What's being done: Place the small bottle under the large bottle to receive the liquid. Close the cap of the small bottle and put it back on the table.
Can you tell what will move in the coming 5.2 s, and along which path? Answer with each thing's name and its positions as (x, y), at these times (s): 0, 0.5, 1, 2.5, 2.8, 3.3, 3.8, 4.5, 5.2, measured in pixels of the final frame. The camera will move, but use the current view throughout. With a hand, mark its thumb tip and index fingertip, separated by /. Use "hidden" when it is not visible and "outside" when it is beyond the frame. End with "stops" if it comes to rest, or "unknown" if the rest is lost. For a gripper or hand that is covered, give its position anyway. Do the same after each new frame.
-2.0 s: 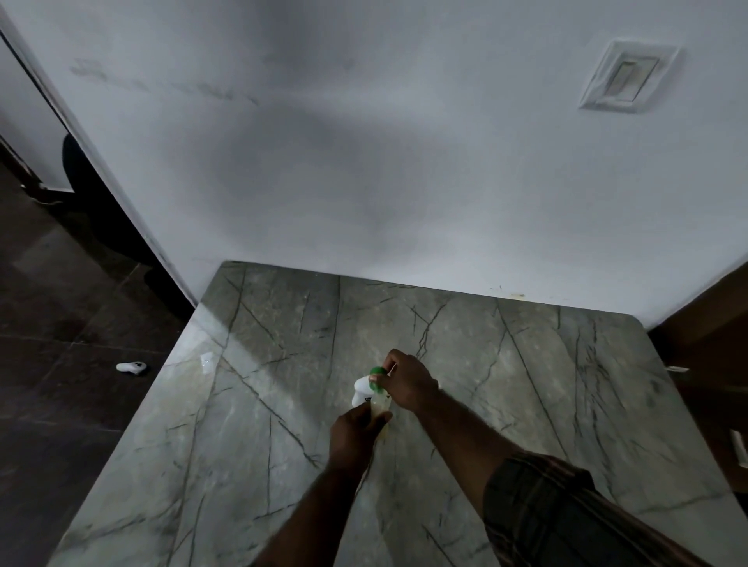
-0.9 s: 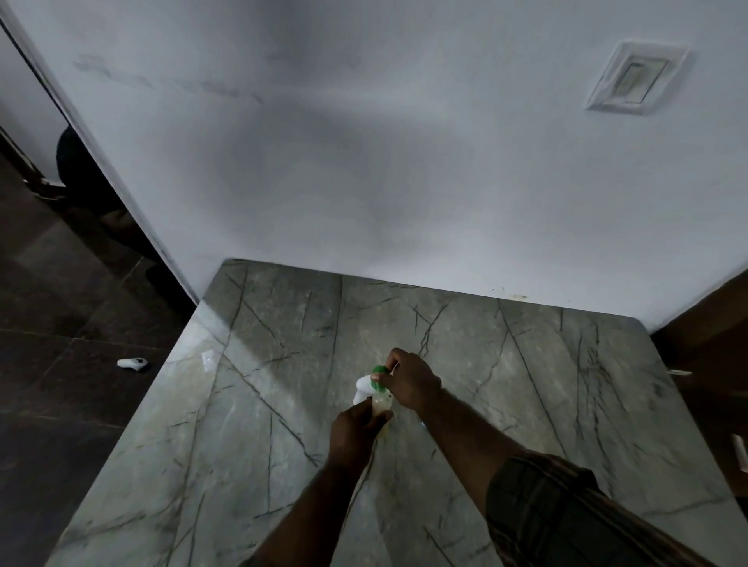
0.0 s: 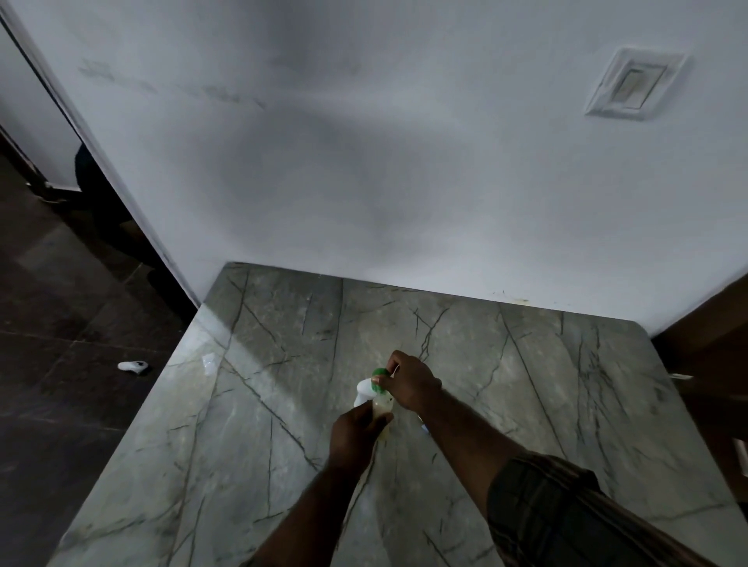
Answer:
small clear bottle: (382, 407) (383, 407) (382, 408) (381, 409) (382, 407) (382, 409) (379, 407) (381, 416) (382, 423)
blue spray cap with dip tube: (424, 429) (424, 429) (424, 429) (424, 429) (424, 429) (424, 429) (424, 429) (424, 429) (431, 454)
left hand: (389, 416)/(386, 416) (389, 415)/(385, 410) (390, 416)/(386, 415) (389, 421)/(385, 410) (389, 419)/(384, 405) (389, 418)/(384, 408) (390, 419)/(385, 405) (392, 429)/(389, 417) (393, 439)/(387, 421)
right hand: (371, 378)/(387, 375) (371, 378)/(388, 374) (371, 380)/(388, 376) (373, 377)/(388, 375) (375, 374)/(391, 373) (374, 377)/(389, 377) (389, 374)/(399, 385) (428, 430)/(445, 417) (426, 452)/(431, 454)

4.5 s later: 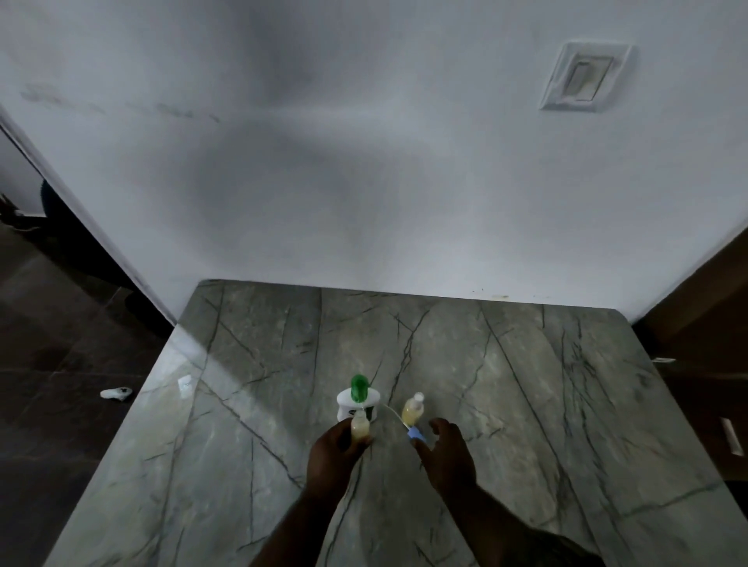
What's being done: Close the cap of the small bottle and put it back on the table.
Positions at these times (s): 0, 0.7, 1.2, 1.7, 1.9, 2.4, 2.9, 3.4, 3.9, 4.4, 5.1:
small clear bottle: (360, 428) (362, 435) (372, 447) (377, 451) (378, 451) (383, 450) (388, 453) (389, 459) (389, 465) (392, 459) (450, 427)
blue spray cap with dip tube: (415, 434) (415, 462) (424, 410) (390, 430) (383, 432) (388, 433) (391, 437) (394, 446) (391, 452) (397, 442) (457, 412)
left hand: (373, 440)/(368, 428) (374, 451)/(367, 432) (384, 461)/(375, 440) (388, 467)/(383, 447) (389, 466)/(385, 443) (394, 461)/(390, 440) (399, 467)/(399, 448) (400, 475)/(403, 454) (399, 480)/(400, 451) (402, 472)/(404, 452) (392, 461)/(386, 442)
right hand: (411, 437)/(429, 422) (409, 461)/(415, 463) (421, 420)/(417, 407) (386, 438)/(384, 422) (382, 438)/(375, 422) (390, 436)/(379, 426) (394, 447)/(388, 438) (401, 447)/(387, 446) (397, 445)/(394, 446) (385, 453)/(396, 440) (446, 424)/(450, 415)

